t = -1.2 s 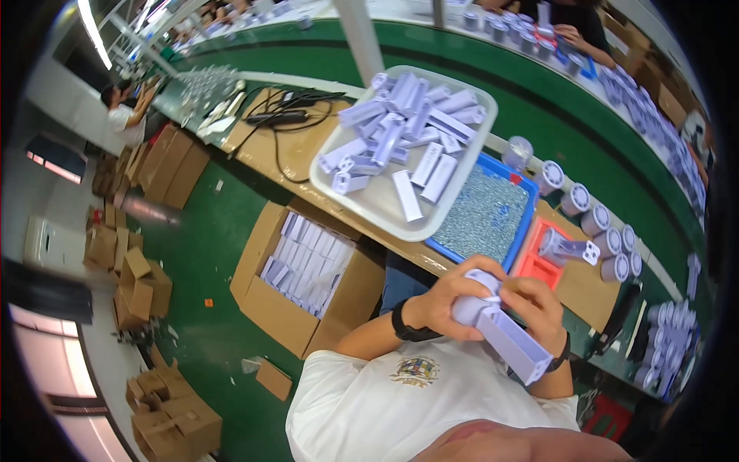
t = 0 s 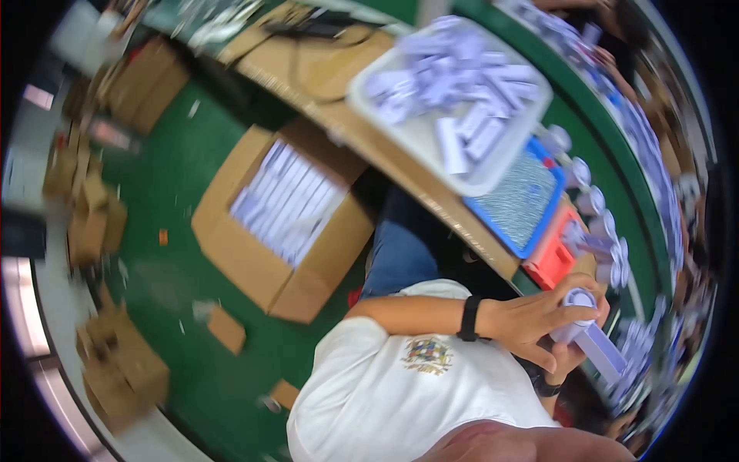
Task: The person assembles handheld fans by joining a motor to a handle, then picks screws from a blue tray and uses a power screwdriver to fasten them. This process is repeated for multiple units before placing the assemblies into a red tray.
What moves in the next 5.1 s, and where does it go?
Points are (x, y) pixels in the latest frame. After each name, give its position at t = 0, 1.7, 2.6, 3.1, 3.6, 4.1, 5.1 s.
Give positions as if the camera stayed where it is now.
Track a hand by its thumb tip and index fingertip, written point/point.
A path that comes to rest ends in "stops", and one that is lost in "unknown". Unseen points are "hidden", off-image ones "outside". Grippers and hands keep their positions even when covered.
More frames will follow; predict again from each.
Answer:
lavender handheld fan assembly: (587, 333) (591, 271) stops
black power screwdriver: hidden (613, 394) (640, 394) (645, 352) (642, 353) (639, 348) (640, 343)
left hand: (549, 373)/(593, 318) (487, 224)/(488, 219) (510, 221)/(515, 215) (527, 241)/(533, 232) (547, 267)/(562, 260) (552, 275)/(574, 259) (541, 283)/(562, 262)
right hand: (564, 344)/(594, 299) (607, 398)/(614, 383) unknown

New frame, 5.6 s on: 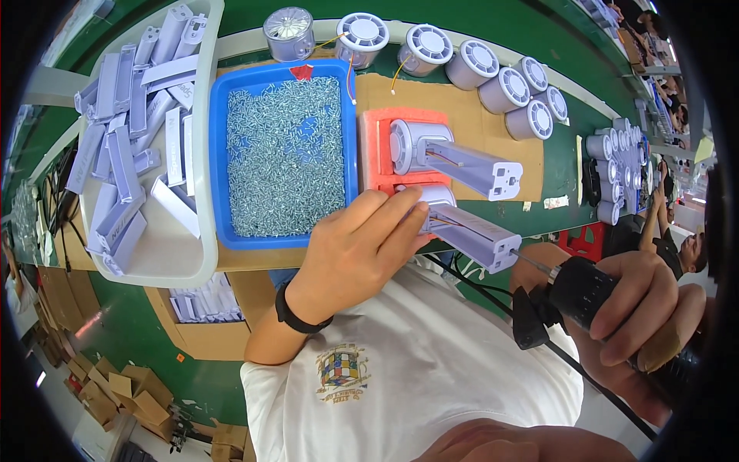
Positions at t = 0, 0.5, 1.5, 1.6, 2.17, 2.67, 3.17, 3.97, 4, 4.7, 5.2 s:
black power screwdriver: (618, 312) (613, 305) (632, 327) (634, 323) (628, 311) (626, 303) (625, 303) (605, 324) (605, 324) (629, 328) (624, 329)
left hand: (415, 240)/(421, 209) (413, 240)/(421, 209) (324, 185)/(322, 184) (334, 189)/(330, 187) (380, 213)/(378, 208) (398, 225)/(397, 219) (406, 235)/(410, 224) (411, 233)/(419, 206) (411, 233)/(419, 206) (353, 219)/(352, 203) (325, 211)/(323, 205)

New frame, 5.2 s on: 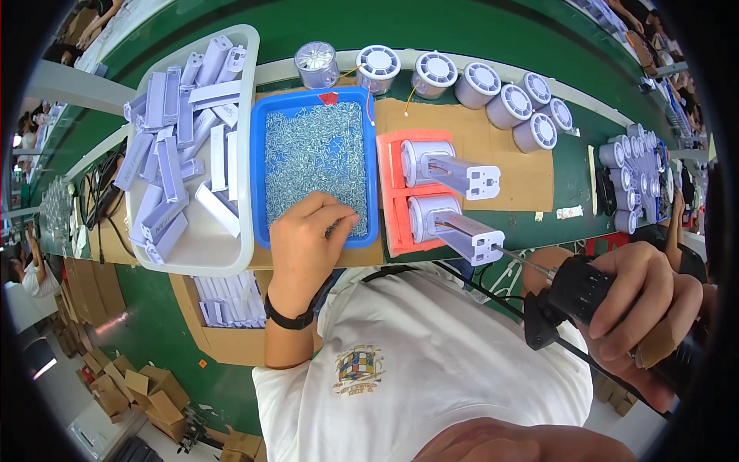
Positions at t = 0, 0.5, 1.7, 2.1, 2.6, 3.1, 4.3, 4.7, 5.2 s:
black power screwdriver: (618, 314) (610, 299) (609, 296) (599, 314) (611, 309) (602, 301) (655, 329) (662, 291) (656, 296)
left hand: (349, 220)/(347, 214) (374, 205)/(371, 198) (419, 232)/(418, 219) (418, 243)/(426, 220) (419, 243)/(424, 209) (421, 244)/(427, 211) (419, 235)/(425, 207) (333, 244)/(331, 231) (329, 217)/(326, 215)

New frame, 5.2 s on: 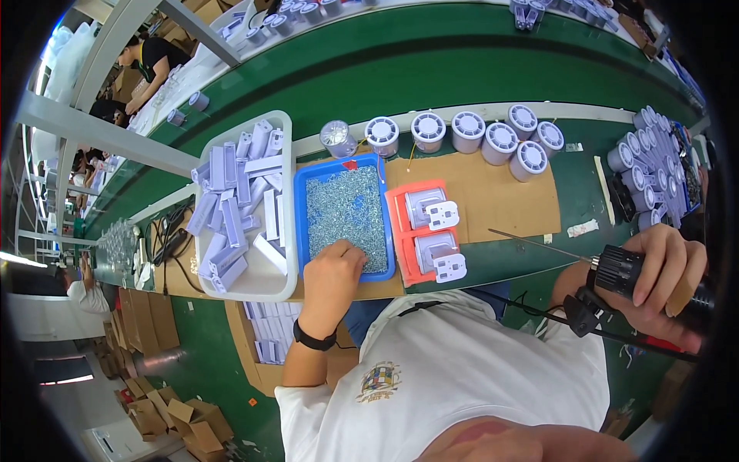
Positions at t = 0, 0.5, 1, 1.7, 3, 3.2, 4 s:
black power screwdriver: (652, 284) (646, 294) (582, 217) (593, 207) (557, 230) (555, 230) (536, 216)
left hand: (360, 259)/(357, 257) (375, 247)/(368, 242) (413, 229)/(406, 222) (416, 228)/(410, 219) (428, 233)/(424, 209) stops

